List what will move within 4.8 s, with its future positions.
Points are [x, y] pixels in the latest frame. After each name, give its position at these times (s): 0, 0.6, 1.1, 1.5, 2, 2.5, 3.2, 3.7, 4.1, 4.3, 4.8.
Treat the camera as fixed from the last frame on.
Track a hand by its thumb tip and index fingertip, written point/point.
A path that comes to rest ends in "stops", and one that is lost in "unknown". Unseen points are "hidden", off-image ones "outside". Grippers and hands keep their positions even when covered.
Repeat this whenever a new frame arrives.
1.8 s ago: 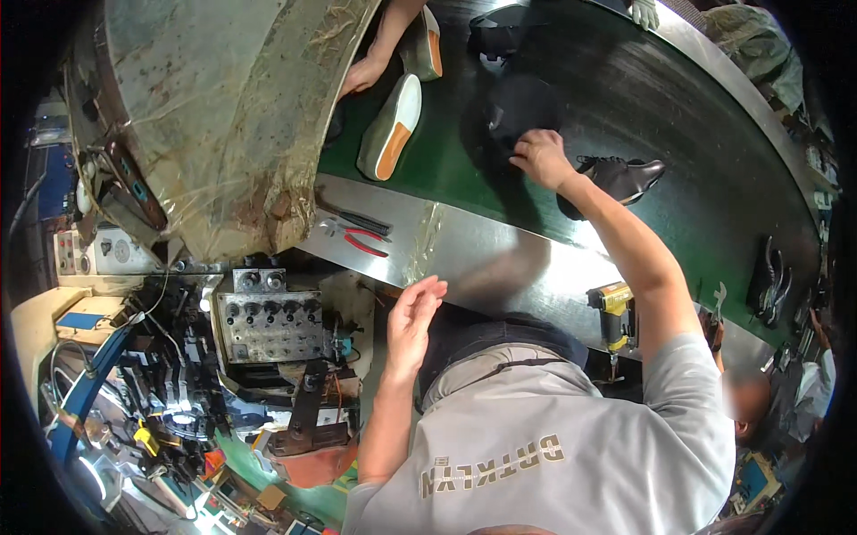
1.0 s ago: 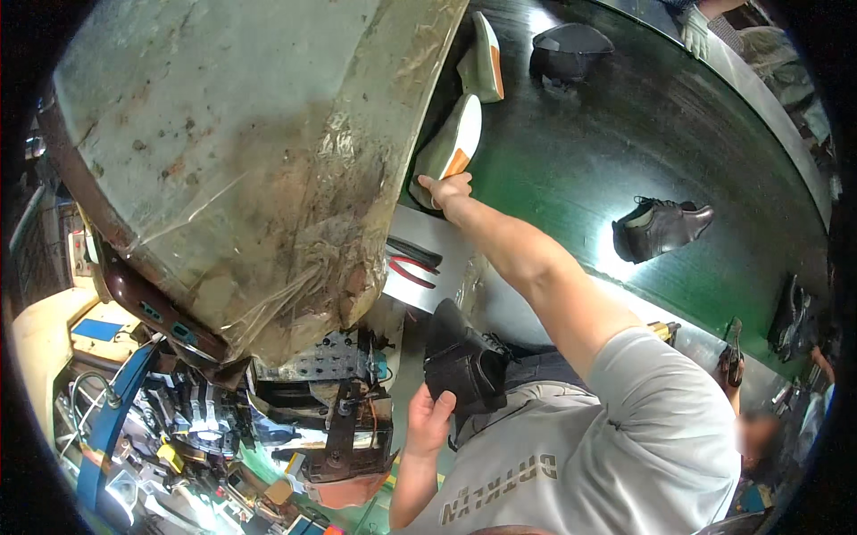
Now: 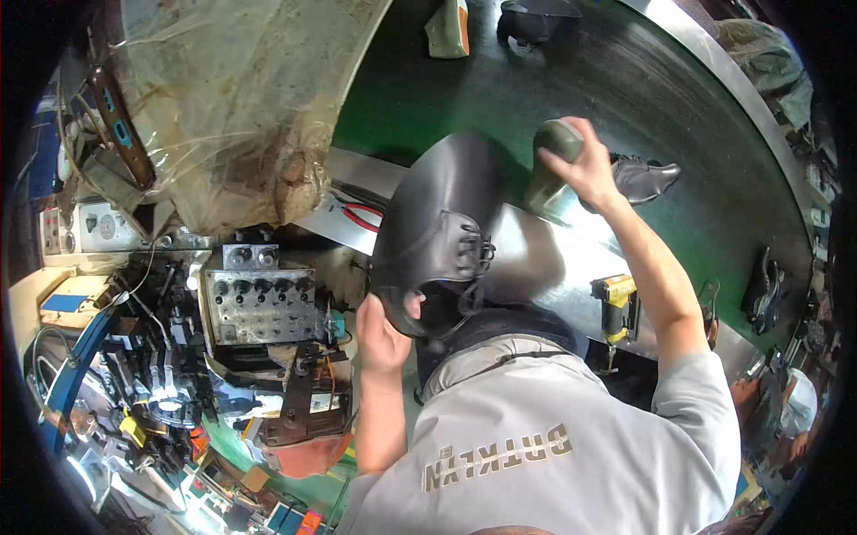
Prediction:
black leather lace-up shoe upper: [437, 230] [521, 241] [492, 242] [485, 268] [386, 356] [235, 458] [186, 439] [181, 427] [183, 423] stops
green shoe last with white and orange insole: [552, 163] [500, 236] [447, 306] [469, 346] [418, 436] [281, 506] [217, 462] [207, 447] stops
left hand: [377, 294]/[399, 292] [433, 270]/[454, 253] [410, 279]/[426, 261] [426, 306]/[451, 296] [369, 340]/[390, 343] [249, 445]/[255, 435] [199, 438]/[200, 430] [191, 427]/[192, 419] [194, 425]/[194, 414] [196, 420]/[196, 408] [200, 420]/[199, 412]
right hand: [547, 151]/[561, 122] [582, 188]/[554, 184] [569, 178]/[548, 173] [534, 169]/[520, 174] [370, 240]/[369, 249] [175, 386]/[188, 387] [180, 400]/[184, 404] [176, 390]/[180, 397] stops

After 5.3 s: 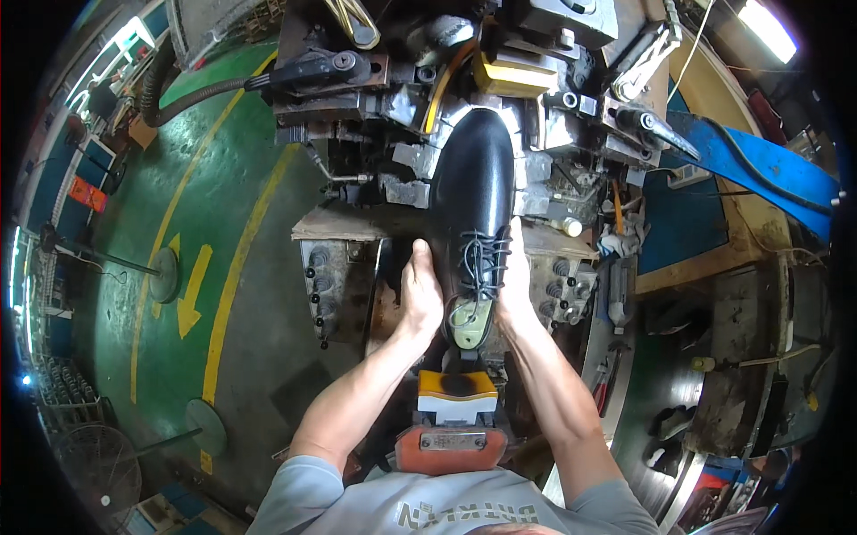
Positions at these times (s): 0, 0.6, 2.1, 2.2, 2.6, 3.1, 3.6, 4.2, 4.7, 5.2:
black leather lace-up shoe upper: [474, 214] [477, 222] [471, 239] [471, 239] [471, 239] [471, 239] [473, 230] [490, 241] [487, 240] [474, 231]
green shoe last with white and orange insole: [469, 322] [477, 330] [476, 322] [476, 322] [476, 322] [476, 322] [446, 298] [456, 307] [446, 303] [434, 289]
left hand: [421, 243]/[450, 238] [417, 253]/[445, 253] [360, 332]/[381, 346] [359, 330]/[381, 344] [358, 332]/[370, 337] [410, 308]/[403, 272] [464, 274]/[398, 215] [503, 288]/[435, 206] [494, 284]/[433, 211] [469, 265]/[437, 220]
right hand: [515, 221]/[478, 223] [519, 261]/[483, 254] [502, 408]/[493, 406] [501, 409]/[493, 408] [491, 418]/[484, 421] [518, 448]/[515, 448] stops

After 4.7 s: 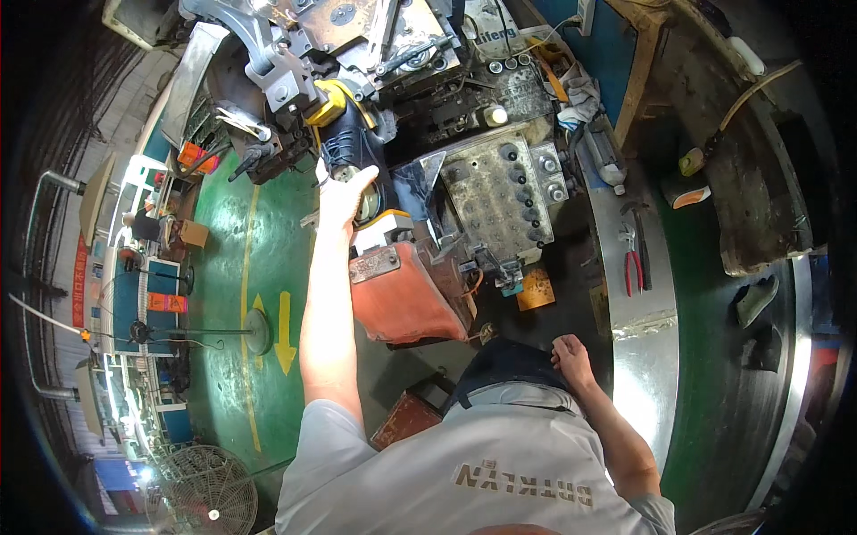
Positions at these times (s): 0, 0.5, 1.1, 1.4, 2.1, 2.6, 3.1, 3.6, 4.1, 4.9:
black leather lace-up shoe upper: [352, 147] [352, 148] [420, 230] [587, 295] [716, 408] [726, 437] [726, 437] [726, 437] [726, 437] hidden
green shoe last with white and orange insole: [360, 199] [360, 199] [445, 233] [588, 297] [723, 394] [716, 426] [716, 426] [716, 426] [716, 426] hidden
black leather lace-up shoe upper: [761, 349] [761, 349] [761, 349] [761, 349] [761, 349] [761, 349] [763, 363] [680, 382] [649, 329] [656, 372]
green shoe last with white and orange insole: [755, 301] [755, 301] [755, 301] [755, 301] [755, 301] [755, 301] [755, 301] [755, 301] [725, 342] [732, 391]
left hand: [378, 171]/[331, 153] [370, 171]/[342, 158] [379, 274]/[427, 226] [549, 331]/[576, 295] [665, 376]/[662, 371] [669, 376]/[664, 371] [697, 359]/[698, 353] [708, 385]/[706, 381] [671, 338]/[666, 325] [655, 336]/[664, 344]
right hand: [556, 340]/[554, 343] [558, 340]/[556, 343] [563, 338]/[561, 341] [596, 367]/[607, 316] [722, 418]/[715, 403] [707, 399]/[703, 394] [760, 371]/[766, 366] [751, 328]/[747, 328] [709, 347]/[709, 358] [741, 394]/[735, 384]

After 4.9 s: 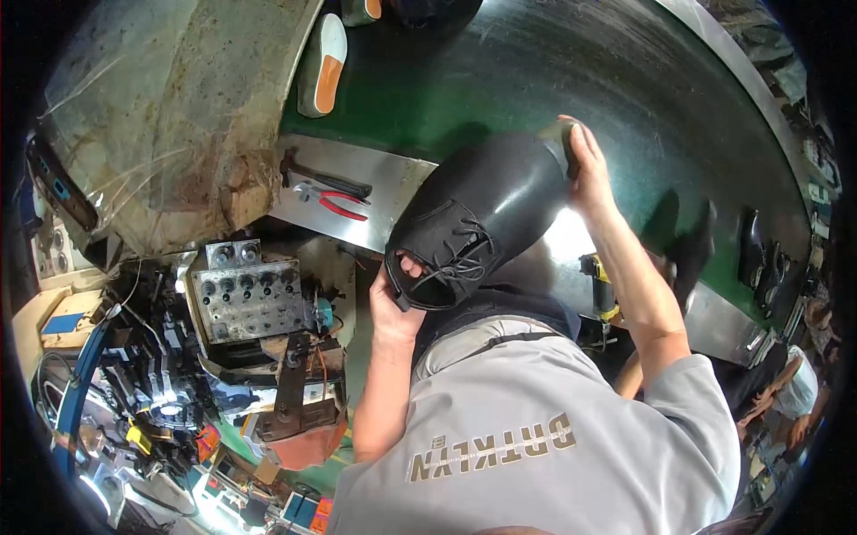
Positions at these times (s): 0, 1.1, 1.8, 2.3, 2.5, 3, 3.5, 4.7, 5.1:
black leather lace-up shoe upper: [475, 217] [479, 230] [337, 344] [234, 419] [220, 428] [193, 407] [186, 406] [189, 400] [187, 410]
green shoe last with white and orange insole: [557, 144] [449, 317] [375, 437] [291, 472] [267, 469] [228, 425] [222, 422] [229, 414] [225, 424]
left hand: [385, 256]/[398, 251] [400, 291]/[422, 273] [299, 365]/[319, 362] [229, 448]/[230, 435] [219, 453]/[217, 441] [193, 428]/[192, 421] [190, 426]/[189, 419] [208, 416]/[207, 402] [212, 420]/[209, 404]
right hand: [577, 127]/[560, 120] [531, 137]/[516, 140] [262, 270]/[274, 282] [180, 392]/[184, 391] [186, 406]/[193, 411] [177, 392]/[178, 392] [173, 390]/[177, 391] [180, 387]/[191, 389] [176, 398]/[188, 401]

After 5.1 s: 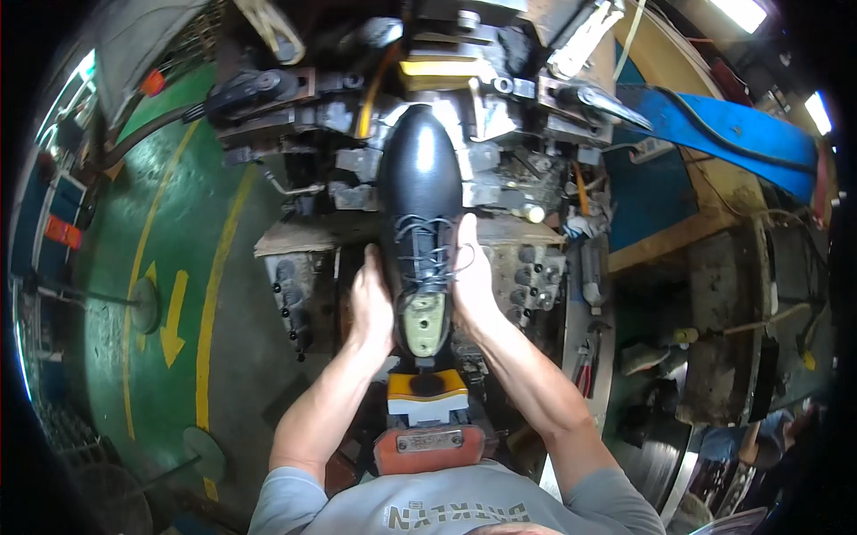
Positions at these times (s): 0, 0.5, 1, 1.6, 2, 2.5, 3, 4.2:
black leather lace-up shoe upper: [422, 214] [417, 226] [422, 229] [422, 248] [422, 248] [422, 248] [422, 248] [464, 260]
green shoe last with white and orange insole: [424, 324] [419, 318] [420, 303] [421, 316] [421, 316] [421, 316] [421, 316] [424, 325]
left hand: [367, 249]/[401, 248] [366, 246]/[389, 237] [365, 242]/[394, 247] [337, 346]/[347, 355] [337, 332]/[351, 325] [294, 312]/[302, 305] [348, 264]/[342, 234] [433, 268]/[376, 213]
right hand: [473, 215]/[431, 216] [467, 251]/[433, 248] [469, 260]/[449, 259] outside outside [550, 493]/[571, 470] [526, 465]/[529, 451] [510, 462]/[511, 451]

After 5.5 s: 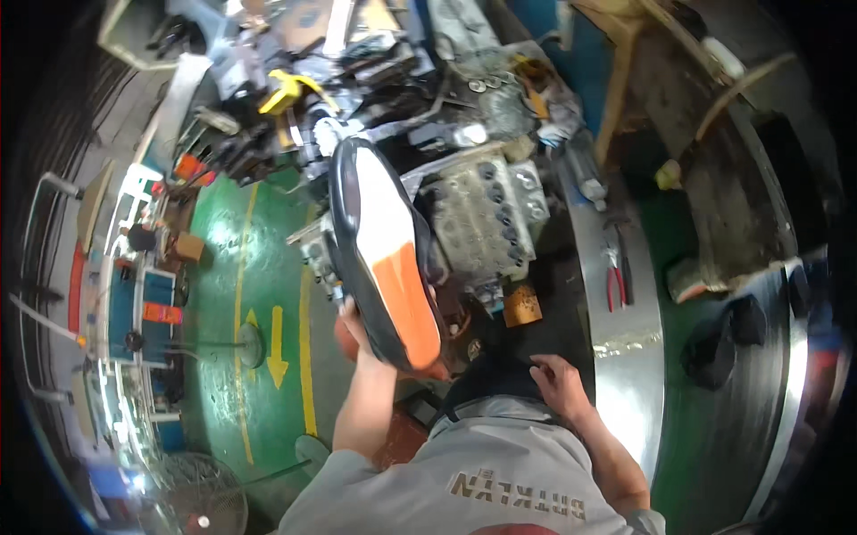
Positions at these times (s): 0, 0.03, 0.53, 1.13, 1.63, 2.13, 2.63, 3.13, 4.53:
black leather lace-up shoe upper: [375, 254] [391, 262] [615, 367] [692, 441] hidden hidden hidden hidden hidden
green shoe last with white and orange insole: [392, 254] [407, 267] [568, 387] hidden hidden hidden hidden hidden hidden
open cardboard box with rubbish: [578, 320] [578, 320] [578, 320] [578, 320] [578, 320] [587, 329] [560, 338] [575, 335] hidden
left hand: [339, 295]/[395, 257] [349, 306]/[414, 271] [573, 358]/[576, 367] [499, 398]/[497, 389] [462, 410]/[461, 391] [457, 407]/[457, 389] [456, 406]/[458, 387] [458, 405]/[461, 386] [555, 390]/[560, 386]
right hand: [534, 374]/[537, 362] [536, 374]/[539, 361] [602, 396]/[609, 373] [647, 437]/[645, 432] [587, 368]/[583, 366] [597, 355]/[597, 353] [538, 408]/[543, 404] [566, 400]/[565, 399] [658, 391]/[656, 386]

